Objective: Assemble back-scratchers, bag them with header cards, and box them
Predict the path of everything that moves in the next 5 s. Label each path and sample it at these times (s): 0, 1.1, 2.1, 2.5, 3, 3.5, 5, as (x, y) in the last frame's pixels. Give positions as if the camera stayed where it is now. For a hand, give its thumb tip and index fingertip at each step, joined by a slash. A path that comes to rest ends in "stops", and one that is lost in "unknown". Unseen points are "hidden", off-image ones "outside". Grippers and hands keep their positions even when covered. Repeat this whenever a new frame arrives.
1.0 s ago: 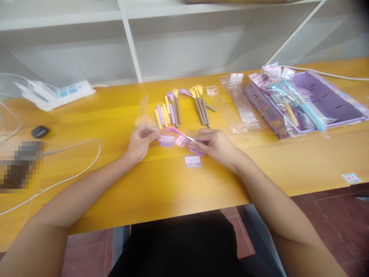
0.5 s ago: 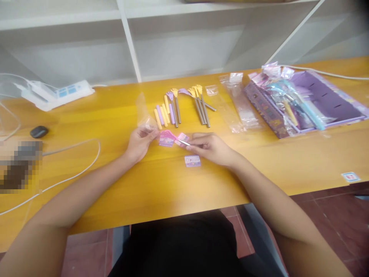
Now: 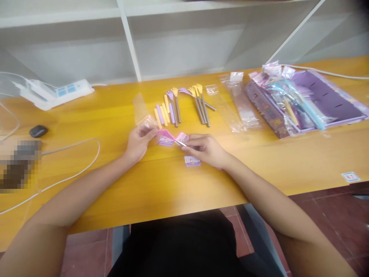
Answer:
pink back-scratcher: (184, 145) (180, 147) (197, 135) (204, 130) (194, 136) (191, 139) (189, 140)
clear plastic bag: (144, 118) (151, 130) (163, 142) (147, 135) (155, 134) (141, 126) (143, 126)
left hand: (158, 130)/(153, 131) (168, 141)/(163, 140) (166, 150)/(152, 156) (163, 138)/(159, 127) (168, 145)/(170, 142) (157, 129)/(154, 135) (160, 132)/(157, 134)
right hand: (182, 148)/(183, 153) (178, 148)/(176, 152) (185, 137)/(186, 139) (193, 128)/(196, 132) (178, 144)/(185, 145) (191, 139)/(194, 149) (187, 142)/(187, 144)

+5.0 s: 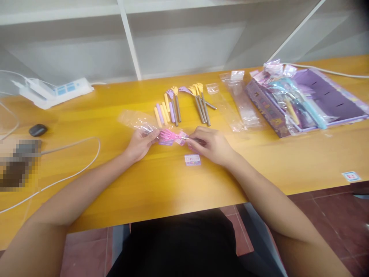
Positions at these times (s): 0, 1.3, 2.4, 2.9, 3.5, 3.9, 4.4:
pink back-scratcher: (189, 139) (197, 150) (195, 139) (195, 138) (183, 137) (171, 136) (160, 133)
clear plastic bag: (143, 125) (154, 135) (146, 133) (145, 128) (143, 128) (132, 127) (138, 126)
left hand: (159, 131)/(157, 133) (170, 154)/(168, 131) (159, 130)/(157, 133) (158, 129)/(158, 134) (160, 131)/(160, 132) (165, 137)/(161, 141) (150, 121)/(150, 129)
right hand: (187, 141)/(187, 143) (194, 147)/(183, 150) (190, 137)/(195, 142) (188, 138)/(191, 142) (182, 140)/(185, 141) (181, 142)/(181, 145) (183, 143)/(180, 138)

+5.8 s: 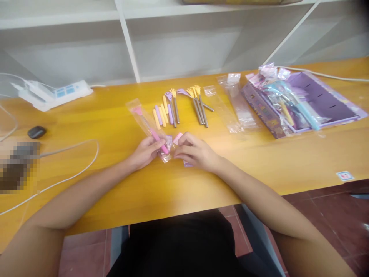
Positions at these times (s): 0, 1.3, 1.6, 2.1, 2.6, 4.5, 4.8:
pink back-scratcher: (152, 132) (155, 129) (157, 129) (158, 130) (159, 130) hidden (151, 170)
clear plastic bag: (150, 129) (154, 126) (156, 126) (157, 127) (159, 124) hidden (155, 164)
left hand: (166, 140)/(166, 147) (169, 148)/(167, 155) (167, 149)/(165, 152) (167, 150)/(169, 144) (168, 153)/(168, 142) unknown
right hand: (177, 157)/(175, 155) (178, 147)/(178, 147) (179, 149)/(179, 138) (178, 146)/(178, 139) (179, 149)/(179, 138) (180, 150)/(178, 139) (179, 151)/(180, 142)

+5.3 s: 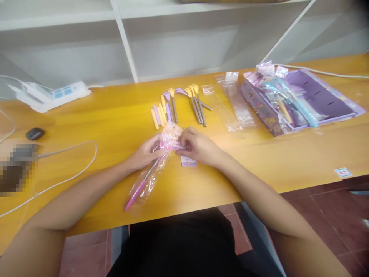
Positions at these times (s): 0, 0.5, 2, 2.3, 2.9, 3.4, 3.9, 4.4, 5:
pink back-scratcher: (149, 173) (149, 173) (146, 174) (143, 175) (140, 175) stops
clear plastic bag: (153, 167) (153, 167) (151, 168) (148, 169) (146, 170) stops
pink header card: (177, 145) (178, 146) (173, 146) (176, 140) (181, 129) (182, 128) (179, 131) (178, 133) (173, 137)
left hand: (168, 149)/(166, 147) (169, 150)/(166, 148) (170, 154)/(173, 143) (168, 156)/(173, 138) (166, 158)/(172, 133) stops
right hand: (178, 152)/(184, 147) (179, 151)/(180, 142) (178, 149)/(170, 147) (180, 143)/(172, 139) (185, 130)/(185, 131) (185, 128)/(188, 132) (181, 132)/(184, 136) (181, 137)/(180, 129) (180, 139)/(180, 137)

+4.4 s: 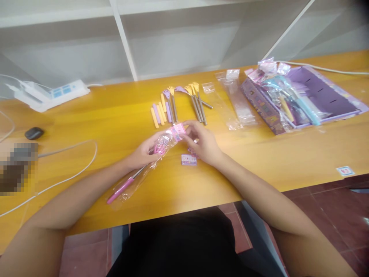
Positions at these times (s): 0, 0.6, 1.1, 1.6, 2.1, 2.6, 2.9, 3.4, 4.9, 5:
pink back-scratcher: (138, 172) (139, 173) (139, 173) (138, 173) (139, 174) (138, 174) (142, 178) (149, 176) (270, 80) (277, 82)
clear plastic bag: (144, 168) (144, 168) (144, 168) (144, 168) (144, 170) (144, 170) (147, 172) (152, 171) (289, 63) (293, 66)
pink header card: (178, 132) (173, 136) (171, 137) (174, 138) (171, 139) (171, 140) (172, 139) (172, 133) hidden hidden
left hand: (164, 158)/(171, 131) (165, 157)/(172, 131) (165, 157)/(171, 130) (166, 157)/(173, 133) (165, 158)/(174, 134) (165, 158)/(174, 135) (167, 157)/(173, 135) (167, 152)/(171, 130) (162, 144)/(164, 129) (162, 144)/(166, 131)
right hand: (181, 136)/(179, 128) (180, 138)/(180, 136) (181, 138)/(178, 136) (184, 133)/(184, 127) (178, 144)/(176, 144) (178, 146)/(174, 145) (177, 142)/(178, 138) (179, 142)/(176, 134) (250, 91)/(257, 96) unknown

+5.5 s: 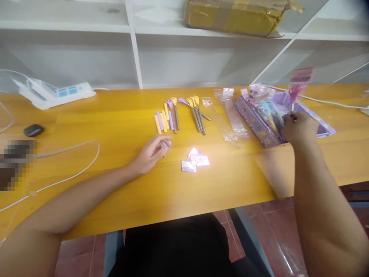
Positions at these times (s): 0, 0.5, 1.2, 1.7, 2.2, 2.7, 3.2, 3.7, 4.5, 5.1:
pink back-scratcher: (292, 115) (267, 113) stops
clear plastic bag: (294, 108) (266, 111) stops
pink header card: (301, 75) (279, 80) hidden hidden hidden hidden hidden hidden hidden hidden
yellow handle grip: (157, 124) (157, 124) (152, 125) (147, 131) (163, 142) (166, 144) (166, 144) (167, 148) (166, 149) (167, 152)
yellow claw on metal rod: (200, 115) (200, 115) (200, 115) (202, 110) (237, 126) (217, 141) (224, 143) (223, 145) (221, 150) (225, 155)
left hand: (167, 147)/(172, 141) (168, 149)/(173, 145) (154, 136)/(153, 136) (147, 135)/(147, 126) (157, 145)/(159, 145) (164, 146)/(169, 142) (164, 145)/(168, 143) (165, 149)/(171, 146) (161, 150)/(172, 146) (162, 153)/(172, 149)
right hand: (285, 118)/(291, 120) (284, 106)/(300, 102) (208, 121)/(210, 119) (206, 123)/(208, 123) (202, 122)/(202, 129) (187, 139)/(181, 147) (195, 136)/(185, 141) (190, 139)/(182, 147) (188, 141)/(180, 151) (189, 144)/(182, 155)

